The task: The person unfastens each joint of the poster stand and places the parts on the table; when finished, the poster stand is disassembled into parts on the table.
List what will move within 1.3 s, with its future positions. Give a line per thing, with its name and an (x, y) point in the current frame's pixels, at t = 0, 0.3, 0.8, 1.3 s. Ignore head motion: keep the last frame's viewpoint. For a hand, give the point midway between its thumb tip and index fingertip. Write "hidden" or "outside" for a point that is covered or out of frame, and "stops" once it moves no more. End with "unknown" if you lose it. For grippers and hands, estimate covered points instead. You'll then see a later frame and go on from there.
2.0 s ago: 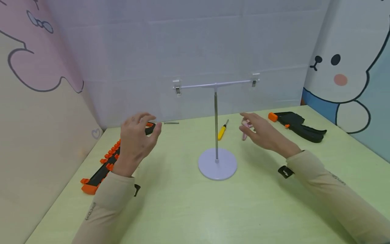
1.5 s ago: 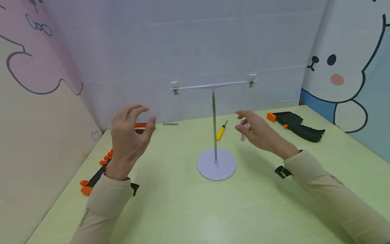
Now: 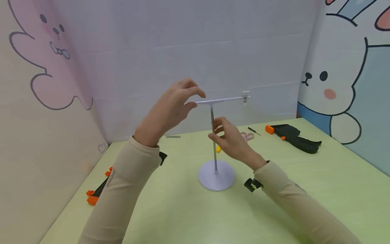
left hand: (199, 103) (204, 101) (215, 105) (215, 104)

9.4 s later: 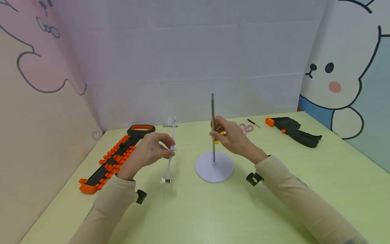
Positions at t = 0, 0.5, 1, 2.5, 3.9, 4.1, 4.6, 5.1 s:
white crossbar with clips: (172, 148) (174, 157) (173, 163) (174, 167) (173, 171) stops
left hand: (173, 151) (175, 159) (174, 164) (176, 168) (173, 161) (175, 155) (194, 156) (199, 158)

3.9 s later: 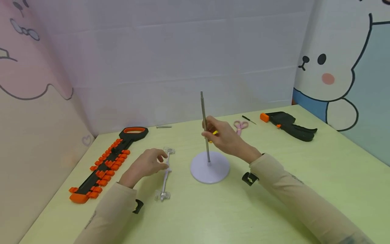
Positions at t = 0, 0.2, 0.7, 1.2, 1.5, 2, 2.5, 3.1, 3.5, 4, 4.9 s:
left hand: (167, 163) (169, 157) (188, 158) (194, 159) (197, 163) (201, 169) stops

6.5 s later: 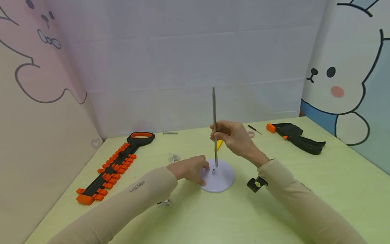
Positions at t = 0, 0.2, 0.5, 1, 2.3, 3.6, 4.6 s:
metal stand pole: (215, 129) (216, 128) (220, 125) (225, 126) (243, 149) (249, 175) (246, 175)
right hand: (211, 133) (214, 130) (217, 130) (221, 127) (238, 148) (242, 172) (241, 173)

